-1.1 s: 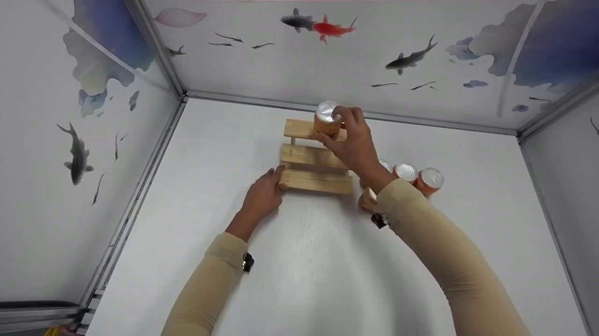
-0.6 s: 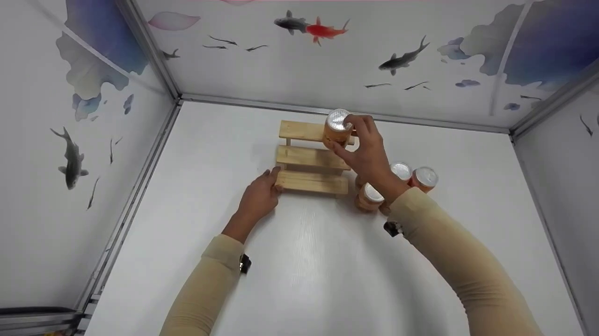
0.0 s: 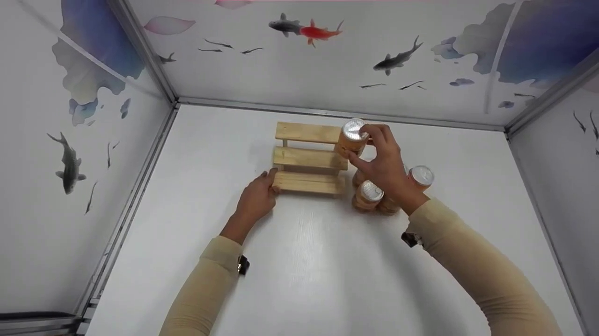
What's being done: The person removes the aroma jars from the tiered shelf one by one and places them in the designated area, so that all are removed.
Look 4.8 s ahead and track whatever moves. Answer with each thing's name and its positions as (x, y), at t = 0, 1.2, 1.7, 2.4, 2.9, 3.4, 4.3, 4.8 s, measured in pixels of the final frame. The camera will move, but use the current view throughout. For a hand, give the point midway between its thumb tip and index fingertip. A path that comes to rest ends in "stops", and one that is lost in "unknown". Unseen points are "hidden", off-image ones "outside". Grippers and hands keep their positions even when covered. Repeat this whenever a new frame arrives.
orange aroma jar with silver lid: (352, 138) (387, 156) (401, 163) (419, 171) (429, 180) (434, 188) (423, 200) (421, 202)
right hand: (357, 144) (392, 161) (407, 167) (424, 176) (433, 185) (436, 191) (427, 206) (422, 208)

